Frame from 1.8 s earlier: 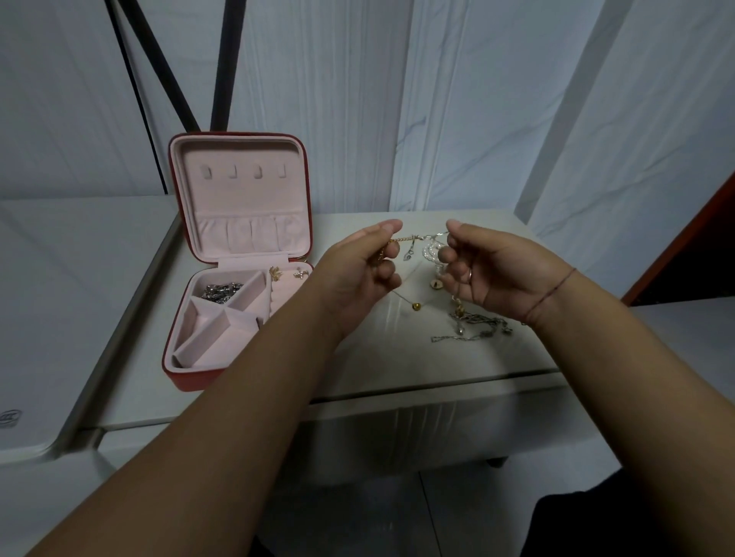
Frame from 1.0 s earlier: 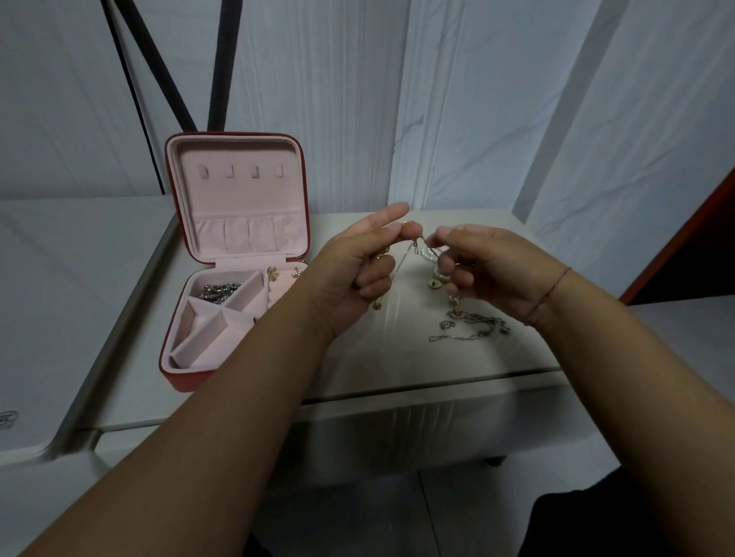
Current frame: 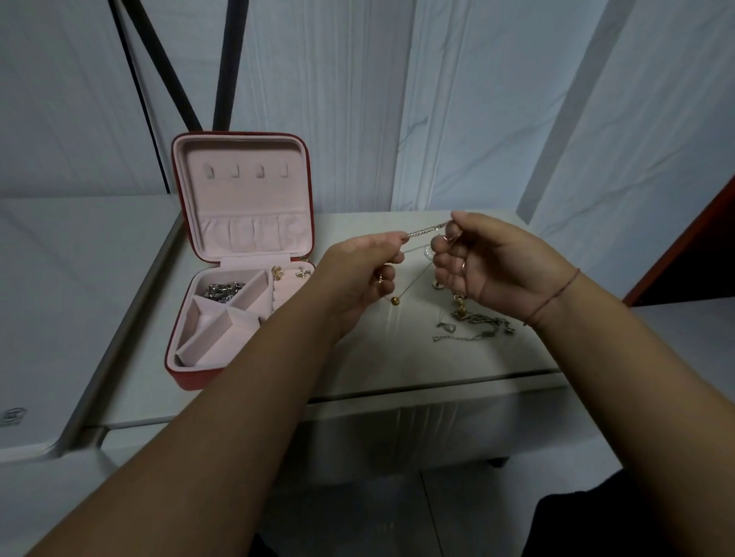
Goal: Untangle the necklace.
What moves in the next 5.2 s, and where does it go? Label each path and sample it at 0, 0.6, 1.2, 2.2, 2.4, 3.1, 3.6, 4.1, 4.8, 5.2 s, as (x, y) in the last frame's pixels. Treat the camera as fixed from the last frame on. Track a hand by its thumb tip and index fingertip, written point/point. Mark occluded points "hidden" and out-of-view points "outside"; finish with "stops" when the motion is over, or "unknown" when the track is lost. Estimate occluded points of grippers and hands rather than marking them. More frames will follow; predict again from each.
tangled thin necklace with gold bead: (423, 250) (422, 261) (413, 260) (420, 274) (420, 276) (434, 273) (431, 273) (430, 275) (424, 275) (424, 277)
left hand: (401, 242)/(409, 241) (406, 226)/(414, 246) (366, 207)/(371, 246) (419, 244)/(426, 251) (422, 246)/(426, 253) (434, 263)/(436, 260) (437, 261)/(438, 256) (434, 256)/(438, 256) (427, 248)/(428, 256) (425, 253)/(430, 259)
right hand: (448, 214)/(452, 231) (438, 223)/(438, 239) (445, 221)/(458, 243) (449, 211)/(455, 238) (444, 213)/(452, 240) (451, 211)/(453, 236) (449, 213)/(451, 238) (446, 211)/(449, 238) (437, 240)/(436, 254) (433, 251)/(432, 254)

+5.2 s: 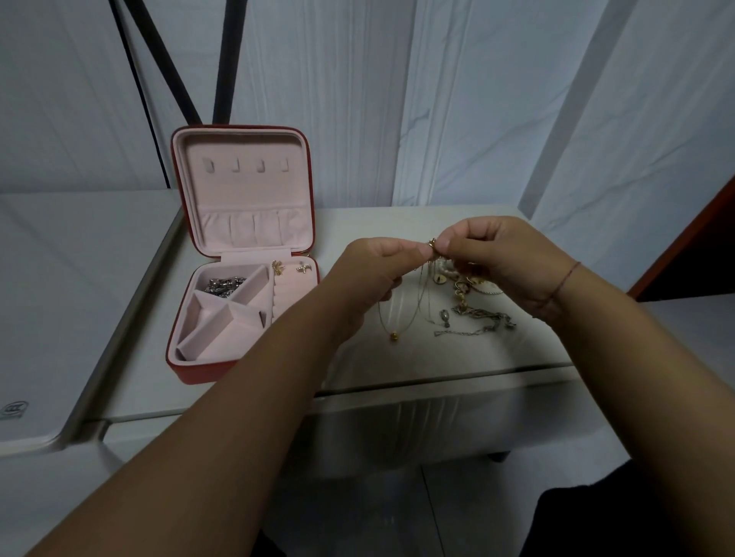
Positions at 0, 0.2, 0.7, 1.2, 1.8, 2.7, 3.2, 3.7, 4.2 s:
tangled thin necklace with gold bead: (425, 271) (425, 272) (426, 275) (421, 271) (418, 274) (421, 264) (435, 269) (429, 272) (442, 262)
left hand: (426, 247)/(431, 253) (424, 246)/(432, 255) (432, 245)/(435, 250) (417, 239)/(425, 259) (413, 234)/(429, 259) (402, 224)/(404, 260) (397, 223)/(411, 250) (431, 265)/(429, 247) (428, 308)/(434, 293)
right hand: (435, 245)/(433, 248) (438, 242)/(433, 244) (437, 245)/(431, 243) (435, 250)/(431, 254) (430, 254)/(427, 257) (433, 238)/(429, 242) (442, 228)/(438, 234) (437, 225)/(434, 238) (454, 203)/(451, 212)

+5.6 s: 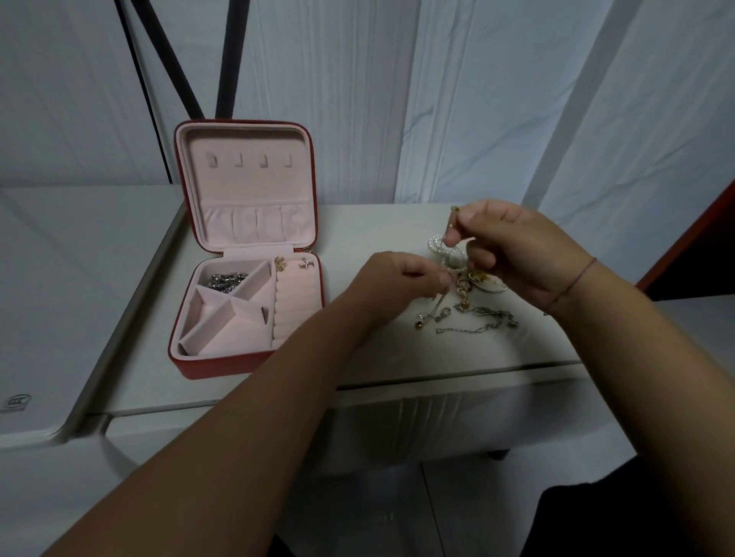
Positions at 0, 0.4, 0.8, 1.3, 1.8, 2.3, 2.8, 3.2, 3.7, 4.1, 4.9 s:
tangled thin necklace with gold bead: (443, 266) (434, 282) (434, 282) (433, 280) (427, 275) (427, 277) (433, 275) stops
left hand: (443, 276)/(448, 278) (432, 257)/(440, 261) (430, 249)/(438, 262) (418, 237)/(428, 254) (415, 231)/(426, 247) (424, 231)/(434, 248) (421, 229)/(431, 247) (422, 226)/(426, 246) (423, 230)/(428, 241) (430, 245)/(425, 239) (428, 250)/(437, 239)
right hand: (456, 215)/(452, 225) (448, 256)/(445, 251) (438, 260)/(438, 258) (435, 263)/(438, 259) (440, 273)/(441, 275) (426, 250)/(435, 248) (441, 248)/(438, 250) (435, 249)/(436, 258) (440, 243)/(432, 261) (440, 245)/(429, 260) (439, 239)/(435, 256)

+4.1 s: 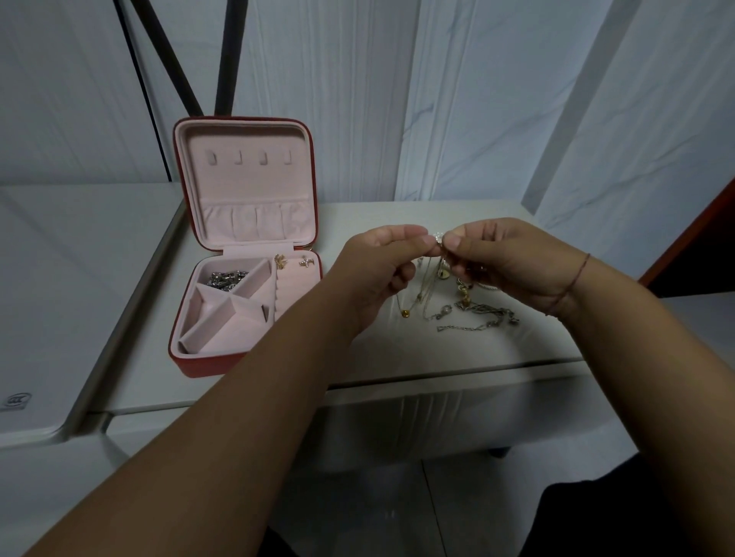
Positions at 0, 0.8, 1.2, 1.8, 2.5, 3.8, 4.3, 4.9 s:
tangled thin necklace with gold bead: (432, 271) (432, 268) (439, 267) (431, 267) (421, 274) (429, 274) (424, 268) (417, 270)
left hand: (430, 243)/(426, 236) (428, 247)/(437, 236) (439, 246)/(443, 249) (427, 237)/(430, 250) (416, 227)/(417, 242) (439, 247)/(439, 244) (425, 243)/(428, 247) (425, 237)/(427, 249)
right hand: (441, 242)/(430, 257) (440, 236)/(436, 254) (448, 224)/(460, 244) (438, 249)/(439, 252) (431, 268)/(428, 261) (441, 230)/(435, 246) (439, 231)/(435, 247) (428, 244)/(428, 243)

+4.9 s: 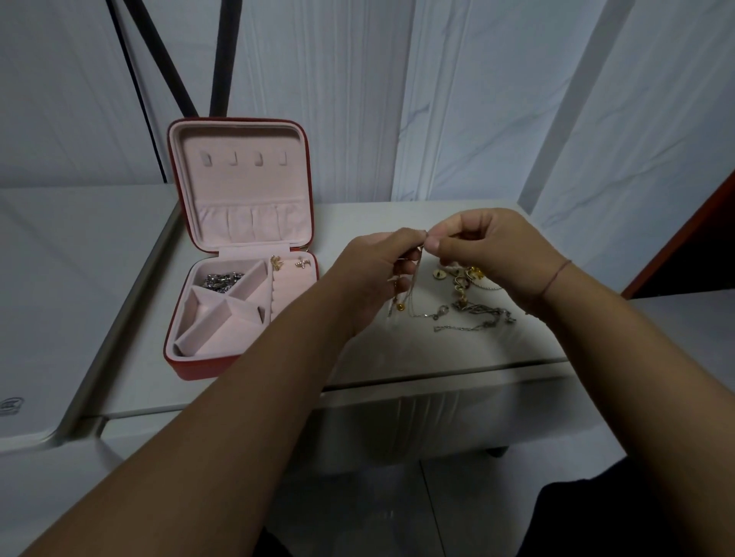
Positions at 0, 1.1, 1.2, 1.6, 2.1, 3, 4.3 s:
tangled thin necklace with gold bead: (413, 271) (431, 242) (430, 241) (435, 227) (430, 228) (449, 260) (420, 254)
left hand: (421, 238)/(423, 250) (424, 236)/(411, 257) (421, 245)/(412, 261) (406, 246)/(417, 263) (390, 231)/(401, 240) (423, 267)/(416, 273) (369, 230)/(383, 217)
right hand: (424, 244)/(424, 243) (461, 213)/(458, 218) (466, 208)/(465, 213) (466, 197)/(473, 202) (472, 205)/(469, 210) (493, 185)/(490, 196) (462, 236)/(458, 243)

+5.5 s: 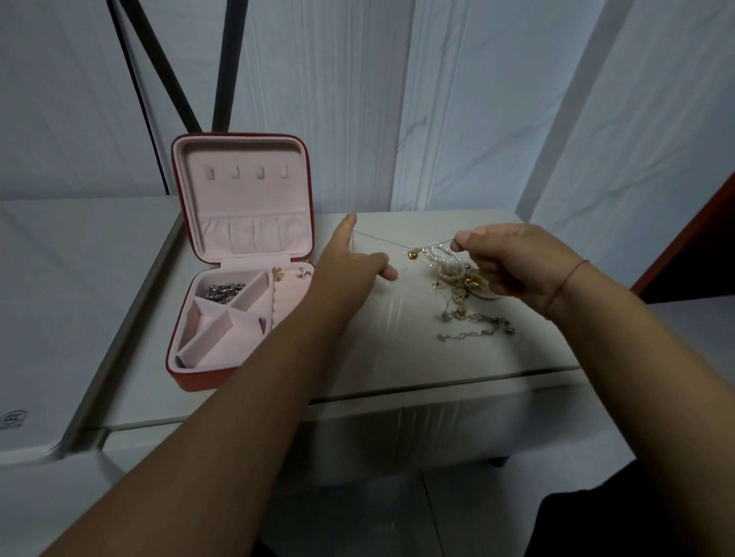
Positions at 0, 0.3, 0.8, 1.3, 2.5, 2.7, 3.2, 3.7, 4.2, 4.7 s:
tangled thin necklace with gold bead: (416, 251) (419, 262) (429, 282) (423, 261) (436, 265) (442, 267) (426, 263) (434, 261) (433, 255) (422, 252)
left hand: (383, 263)/(353, 210) (382, 249)/(361, 211) (396, 273)/(394, 267) (390, 222)/(398, 249) (408, 301)/(413, 285) (425, 280)/(421, 278) (399, 249)/(412, 261) (434, 280)/(429, 271) (429, 246)/(427, 249) (405, 232)/(412, 244)
right hand: (456, 239)/(454, 252) (456, 244)/(463, 257) (454, 229)/(468, 241) (442, 228)/(445, 239) (469, 208)/(470, 221) (475, 200)/(475, 216) (466, 211)/(468, 225) (474, 199)/(476, 215) (463, 210)/(467, 225) (458, 226)/(471, 238)

